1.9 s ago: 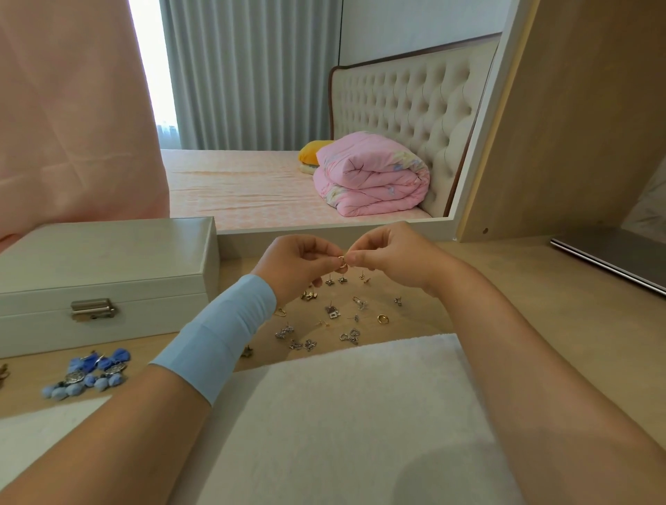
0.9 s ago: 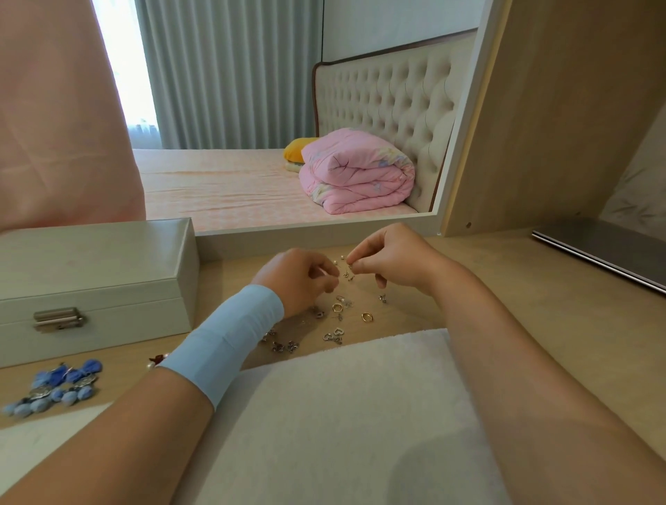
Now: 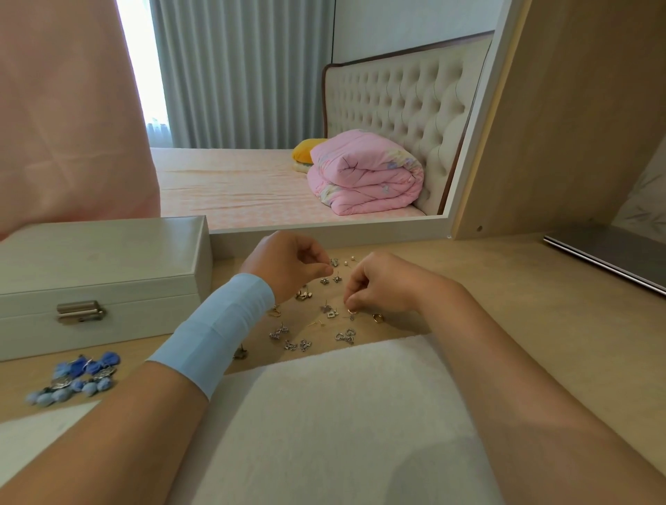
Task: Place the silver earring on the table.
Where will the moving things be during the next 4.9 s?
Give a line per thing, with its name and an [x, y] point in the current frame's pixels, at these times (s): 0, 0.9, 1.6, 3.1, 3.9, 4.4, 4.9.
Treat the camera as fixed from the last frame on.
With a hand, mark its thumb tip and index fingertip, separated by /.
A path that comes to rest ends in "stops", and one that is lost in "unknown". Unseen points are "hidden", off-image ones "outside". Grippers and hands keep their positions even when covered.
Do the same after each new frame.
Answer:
small silver square earring: [332, 313] [332, 313] [332, 313] [332, 313] [332, 313] [332, 313] [350, 311]
left hand: [333, 270]/[325, 270] [328, 280]/[324, 279] [328, 287]/[327, 283] [335, 272]/[341, 265] [313, 265]/[314, 262] [314, 271]/[316, 268] [309, 271]/[315, 269]
right hand: [346, 305]/[344, 305] [350, 308]/[350, 306] [337, 291]/[332, 290] [349, 289]/[357, 290] [336, 315]/[329, 307] [361, 305]/[353, 303] [345, 309]/[346, 306]

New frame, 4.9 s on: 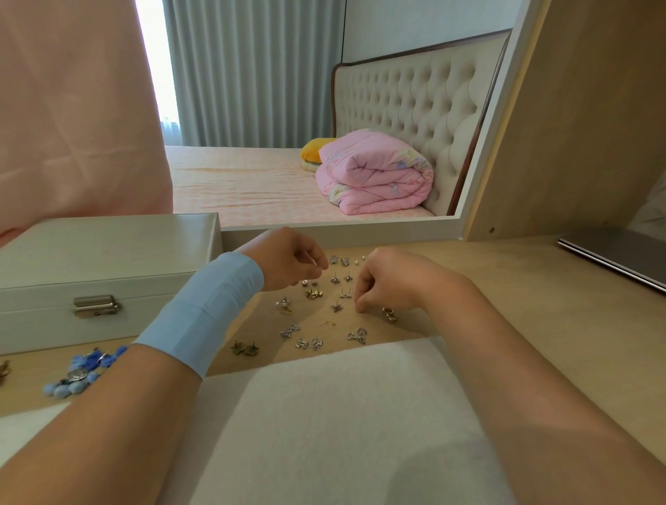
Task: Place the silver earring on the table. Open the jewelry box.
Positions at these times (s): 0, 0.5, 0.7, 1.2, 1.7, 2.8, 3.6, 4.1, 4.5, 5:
silver star stud earring: [336, 308] [333, 306] [326, 293] [254, 284] [275, 283] stops
left hand: [320, 270]/[327, 268] [300, 256]/[301, 250] [282, 240]/[279, 235] [243, 232]/[246, 228] [286, 223]/[281, 220] [345, 240]/[350, 235] [329, 318]/[334, 317] [335, 325]/[341, 323] [302, 275]/[310, 271] [107, 258]/[111, 245]
right hand: [356, 309]/[357, 306] [334, 302]/[329, 302] [322, 292]/[324, 291] [253, 282]/[238, 276] [288, 232]/[283, 217] [365, 232]/[361, 227] [333, 310]/[325, 302] [343, 290]/[336, 287] [322, 282]/[313, 279] [195, 257]/[174, 237]

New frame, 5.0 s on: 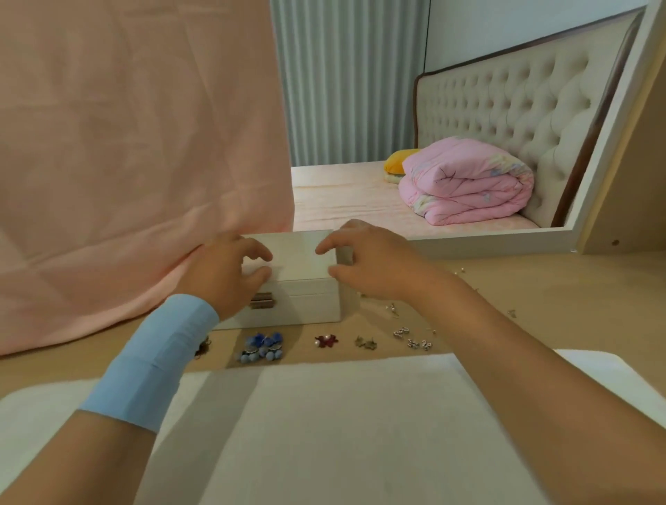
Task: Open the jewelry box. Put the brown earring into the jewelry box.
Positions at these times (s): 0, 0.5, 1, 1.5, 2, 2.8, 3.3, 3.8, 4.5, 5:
cream jewelry box: [283, 279] [249, 279] [251, 278] [252, 278] [257, 285] [271, 251] [277, 255] [281, 257] [268, 247] [268, 247]
left hand: [270, 266]/[272, 256] [240, 295]/[233, 314] [270, 294]/[242, 316] [274, 291]/[246, 312] [268, 298]/[242, 318] [230, 237]/[235, 199] [238, 252]/[226, 204] [242, 239]/[230, 192] [172, 318]/[182, 312] [176, 350]/[179, 346]
right hand: [331, 267]/[314, 251] [264, 290]/[247, 262] [284, 293]/[260, 257] [275, 292]/[272, 255] [283, 257]/[287, 233] [326, 200]/[315, 146] [329, 199]/[325, 214] [326, 206]/[329, 198] [203, 301]/[192, 305] [165, 357]/[180, 344]

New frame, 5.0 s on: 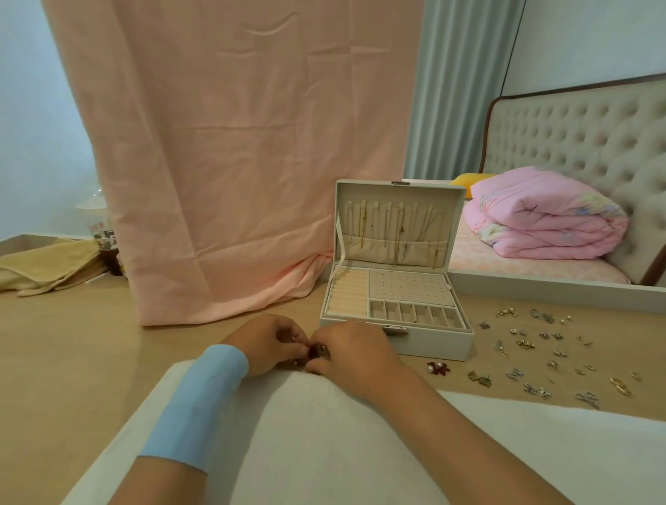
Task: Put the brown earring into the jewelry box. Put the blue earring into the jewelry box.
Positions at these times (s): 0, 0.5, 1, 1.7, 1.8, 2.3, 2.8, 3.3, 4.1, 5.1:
brown dangling earring: [309, 353] [334, 322] [360, 291] [379, 306] [379, 309] stops
brown dangling earring: [318, 351] [344, 349] [397, 281] [386, 275] [387, 276] [378, 296] [375, 310] stops
blue pom-pom earring: [368, 363] [368, 363] [368, 363] [368, 363] [368, 363] [368, 363] [368, 363] [368, 363] [370, 360] [364, 349]
blue pom-pom earring: [389, 367] [389, 367] [389, 367] [389, 367] [389, 367] [389, 367] [389, 367] [389, 367] [379, 369] [375, 364]
left hand: [304, 351]/[306, 348] [288, 317]/[302, 325] [361, 278]/[368, 274] [376, 304]/[380, 298] [378, 311]/[382, 304] [365, 298]/[369, 296] [376, 304]/[373, 304] [376, 304]/[375, 307] [379, 370]/[373, 361] [362, 337]/[372, 340]
right hand: [301, 357]/[308, 346] [351, 334]/[333, 333] [403, 278]/[393, 274] [390, 272]/[390, 261] [391, 273]/[390, 265] [378, 295]/[376, 286] [376, 299]/[376, 303] [382, 300]/[374, 307] [387, 358]/[373, 358] [390, 376]/[379, 373]

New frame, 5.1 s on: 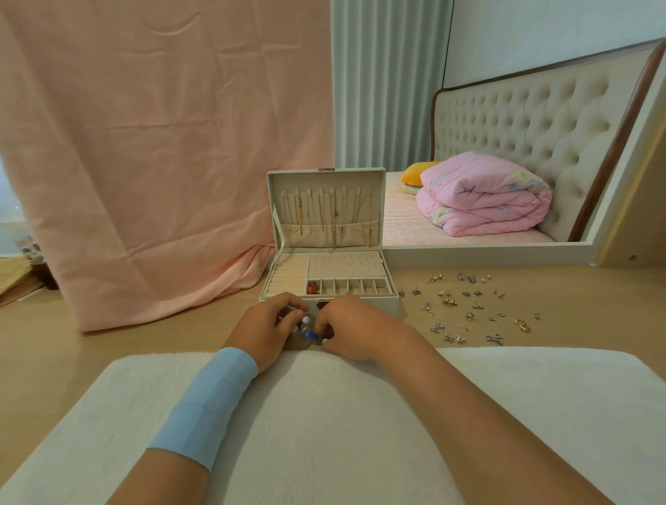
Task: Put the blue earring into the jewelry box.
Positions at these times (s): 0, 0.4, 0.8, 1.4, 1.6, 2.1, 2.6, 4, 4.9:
blue pom-pom earring: [304, 324] [299, 314] [311, 282] [323, 261] [316, 270] [294, 293] hidden [322, 258] [330, 275]
blue pom-pom earring: [313, 335] [312, 322] [329, 289] [335, 255] [336, 265] [326, 282] [327, 287] stops
left hand: [297, 312]/[307, 313] [294, 309]/[314, 309] [307, 275]/[322, 264] [329, 258]/[327, 261] [329, 262]/[326, 265] [321, 271]/[323, 277] [322, 283]/[325, 286] [323, 258]/[326, 254] [323, 282]/[326, 282]
right hand: [325, 343]/[316, 343] [328, 334]/[314, 336] [331, 268]/[317, 272] [335, 245]/[329, 239] [331, 260]/[326, 252] [328, 274]/[324, 267] [338, 273]/[338, 284] [323, 250]/[320, 251] [325, 272]/[327, 266]

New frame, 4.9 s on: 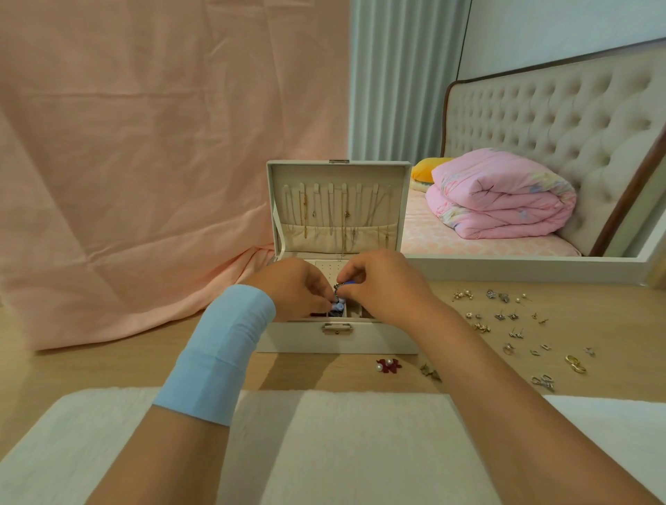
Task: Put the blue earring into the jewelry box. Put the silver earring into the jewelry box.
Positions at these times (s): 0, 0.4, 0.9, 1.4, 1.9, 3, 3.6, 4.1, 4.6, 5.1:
blue pom-pom earring: [339, 292] [338, 300] [339, 304] [352, 267] [338, 304] [336, 307] [337, 306] [339, 311] [335, 307] [330, 304]
left hand: [331, 301]/[335, 301] [332, 301]/[333, 309] [330, 302]/[334, 301] [340, 304]/[345, 304] [335, 308]/[338, 311] [335, 294]/[337, 301] [334, 303]/[336, 301] [340, 303]/[336, 298] [400, 278]/[405, 279] [446, 319]/[460, 319]
right hand: [334, 288]/[336, 281] [338, 286]/[327, 285] [341, 290]/[334, 298] [356, 254]/[352, 261] [339, 288]/[337, 298] [352, 302]/[349, 311] [340, 296]/[334, 300] [343, 298]/[335, 305] [437, 279]/[427, 280] [514, 345]/[495, 333]

